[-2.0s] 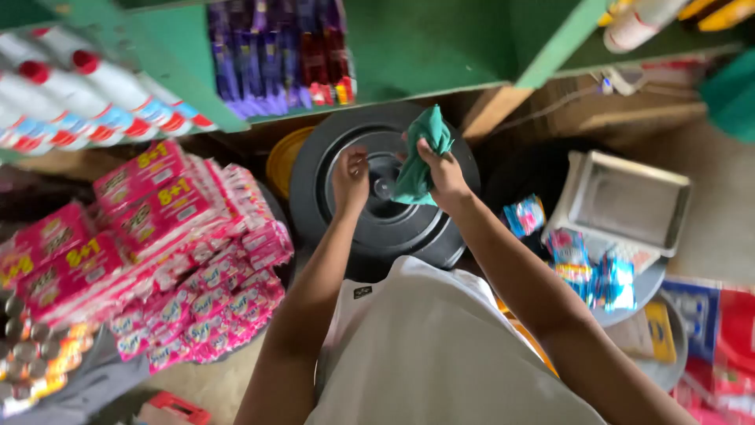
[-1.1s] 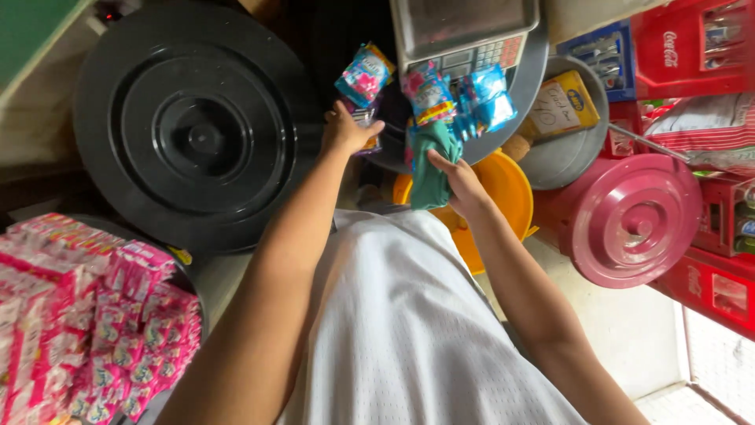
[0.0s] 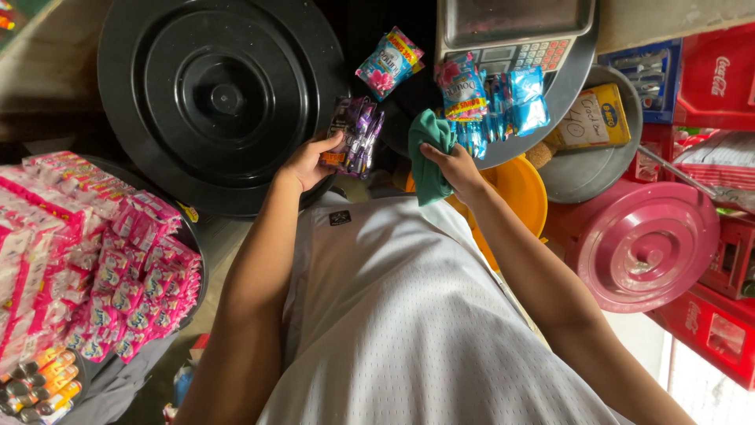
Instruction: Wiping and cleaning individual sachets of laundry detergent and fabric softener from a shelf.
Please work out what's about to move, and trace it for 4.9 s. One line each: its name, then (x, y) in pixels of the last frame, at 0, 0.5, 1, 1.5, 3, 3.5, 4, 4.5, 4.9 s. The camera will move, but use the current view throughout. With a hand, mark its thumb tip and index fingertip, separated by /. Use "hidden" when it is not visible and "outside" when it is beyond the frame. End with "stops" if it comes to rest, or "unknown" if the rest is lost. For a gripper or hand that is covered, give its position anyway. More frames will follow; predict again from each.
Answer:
green cloth: (431, 153) (366, 106) (278, 110) (207, 113) (83, 213) (76, 239) (156, 28) (129, 197) (94, 221)
purple sachet bundle: (355, 135) (323, 117) (248, 134) (188, 156) (109, 108) (111, 120) (123, 157) (136, 125) (153, 102)
left hand: (339, 134)/(352, 131) (295, 114)/(316, 77) (236, 119)/(246, 94) (142, 160)/(189, 114) (81, 146)/(127, 116) (70, 152)/(122, 117) (81, 162)/(121, 121) (113, 156)/(113, 104) (118, 135)/(168, 97)
right hand: (423, 145)/(420, 145) (339, 130)/(346, 91) (253, 155)/(245, 112) (202, 178)/(187, 105) (138, 213)/(69, 193) (127, 231)/(52, 216) (127, 29)/(127, 3) (191, 202)/(132, 194) (142, 217)/(96, 210)

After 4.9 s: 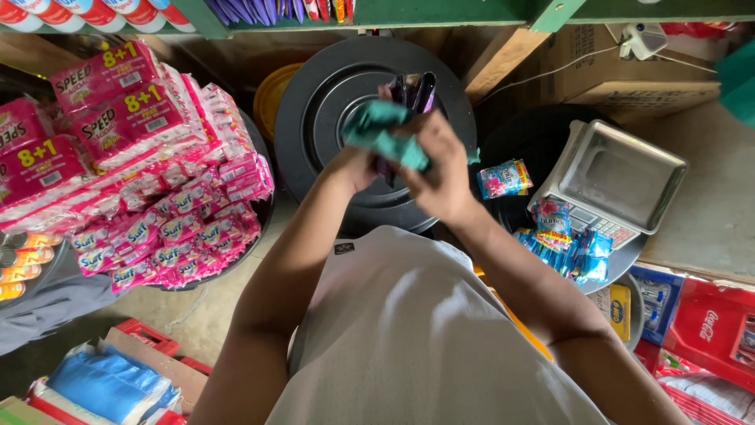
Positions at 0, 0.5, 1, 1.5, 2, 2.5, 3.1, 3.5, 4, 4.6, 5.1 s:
green cloth: (385, 132) (377, 122) (415, 93) (388, 96) (383, 109) (408, 108) (434, 140) (458, 133) (442, 150) (456, 140) (456, 37)
purple sachet bundle: (407, 104) (397, 102) (383, 135) (360, 127) (348, 112) (347, 80) (353, 64) (375, 91) (378, 143) (414, 133) outside
left hand: (379, 104)/(408, 107) (359, 94)/(394, 89) (369, 95)/(415, 94) (355, 91)/(400, 78) (336, 82)/(380, 72) (301, 75)/(363, 56) (292, 52)/(361, 35) (342, 84)/(383, 77) (357, 117)/(417, 127) (408, 137)/(417, 132) (425, 5)/outside
right hand: (403, 151)/(406, 127) (397, 134)/(404, 115) (412, 106)/(419, 89) (383, 112)/(391, 91) (376, 125)/(383, 107) (396, 118)/(411, 98) (415, 150)/(417, 139) (454, 130)/(445, 114) (444, 123)/(425, 129) (440, 110)/(436, 105) (438, 14)/(441, 2)

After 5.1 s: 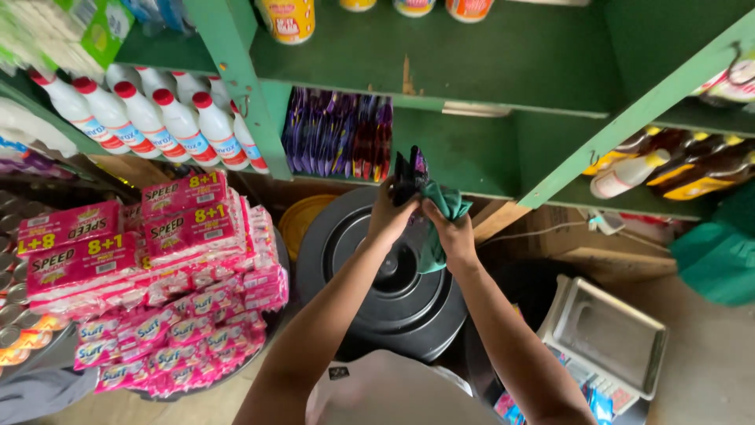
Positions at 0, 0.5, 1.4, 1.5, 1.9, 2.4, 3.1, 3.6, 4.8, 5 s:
green cloth: (439, 218) (430, 161) (413, 139) (417, 146) (460, 205) (508, 342) outside outside outside outside
purple sachet bundle: (408, 177) (410, 119) (397, 107) (402, 115) (424, 137) hidden hidden hidden hidden hidden
blue and pink sachet pack: (502, 368) (502, 368) (502, 368) (502, 368) (502, 368) (502, 368) (502, 368) (623, 398) (583, 379) (576, 376)
blue sachet bundle: (541, 405) (541, 405) (541, 405) (541, 405) (541, 405) (541, 405) (541, 405) (541, 405) (646, 414) (604, 398)
left hand: (418, 195)/(396, 175) (417, 145)/(400, 119) (403, 175)/(385, 144) (407, 174)/(387, 140) (425, 219)/(418, 179) (426, 284)/(439, 263) (526, 372)/(528, 336) (557, 422)/(527, 400) outside (537, 424)/outside
right hand: (427, 203)/(429, 196) (421, 132)/(423, 134) (409, 99)/(416, 112) (420, 106)/(422, 119) (466, 183)/(457, 182) (522, 327)/(512, 325) outside outside outside outside

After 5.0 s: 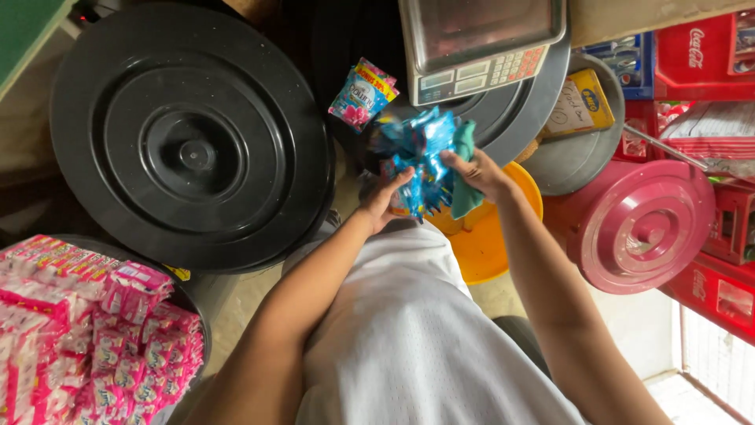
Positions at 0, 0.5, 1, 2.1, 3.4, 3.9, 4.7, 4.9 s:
green cloth: (464, 171) (411, 172) (244, 187) (396, 168) (418, 187) (408, 181) (407, 198) (409, 215)
blue and pink sachet pack: (389, 136) (318, 124) (259, 143) stops
blue sachet bundle: (429, 139) (374, 146) (192, 182) (264, 175) (283, 193) (302, 180) (322, 177) (368, 182)
blue sachet bundle: (422, 189) (362, 200) (212, 235) (192, 236) stops
blue and pink sachet pack: (403, 187) (346, 197) (191, 234) (173, 212) (148, 258) stops
left hand: (411, 172)/(415, 170) (344, 187)/(356, 171) (192, 227)/(215, 211) (171, 208)/(147, 211) (291, 216)/(268, 179) (314, 212)/(289, 168) (328, 203)/(308, 164) (369, 204)/(343, 163)
right hand: (447, 151)/(447, 156) (388, 158)/(387, 158) (208, 192)/(229, 172) (384, 160)/(392, 156) (404, 180)/(410, 175) (393, 173)/(400, 169) (394, 188)/(389, 175) (400, 194)/(380, 171)

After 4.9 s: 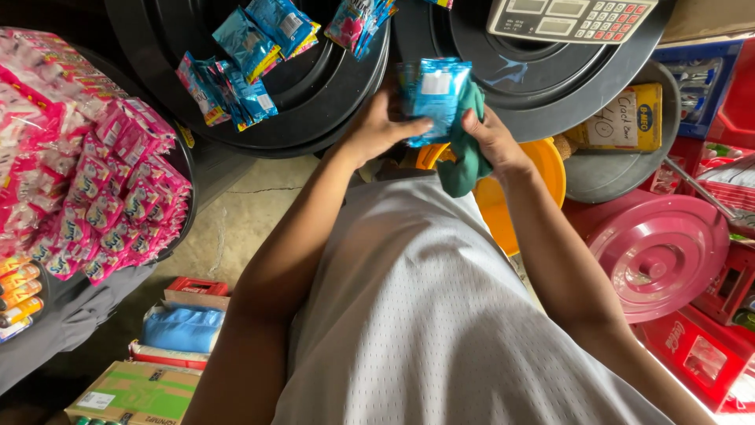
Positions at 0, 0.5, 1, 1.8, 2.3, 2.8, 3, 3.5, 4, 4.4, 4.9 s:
green cloth: (464, 148) (543, 116) (553, 122) (403, 143) (360, 109) (425, 119) (512, 102) (546, 99) (543, 104) (462, 132) (414, 138)
blue sachet bundle: (434, 100) (605, 42) (615, 46) (378, 108) (319, 81) (306, 65) stops
blue and pink sachet bundle: (247, 45) (247, 45) (247, 45) (213, 41) (209, 42) (382, 26) (508, 17) (568, 21) (552, 26) (433, 69) (378, 80)
blue sachet pack: (283, 24) (283, 24) (283, 24) (283, 24) (283, 24) (283, 24) (283, 24) (283, 24) (283, 24) (283, 24) (264, 14)
left hand: (428, 124)/(411, 78) (444, 44)/(491, 36) (489, 33)/(542, 19) (221, 62)/(203, 49) (195, 53)/(193, 35) (368, 50)/(366, 10) unknown
right hand: (470, 115)/(446, 98) (577, 73)/(591, 23) (577, 71)/(608, 26) (376, 120)/(383, 118) (336, 94)/(351, 94) (414, 62)/(414, 42) (517, 38)/(523, 19) (557, 31)/(573, 9) (547, 37)/(557, 15) (445, 89)/(448, 80) (395, 95)/(398, 95)

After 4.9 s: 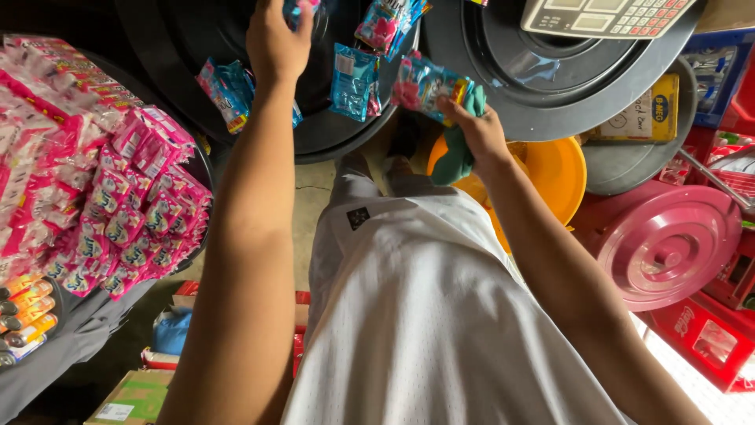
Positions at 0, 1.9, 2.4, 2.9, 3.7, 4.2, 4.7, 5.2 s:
green cloth: (458, 144) hidden (656, 115) (627, 113) (411, 134) (362, 107) (535, 133) (624, 137)
blue and pink sachet bundle: (432, 89) hidden (647, 45) (613, 47) (356, 117) (312, 102) (321, 89) (321, 89)
blue sachet bundle: (250, 92) (250, 92) (250, 92) (250, 92) (220, 83) (205, 63) (553, 66) (673, 80)

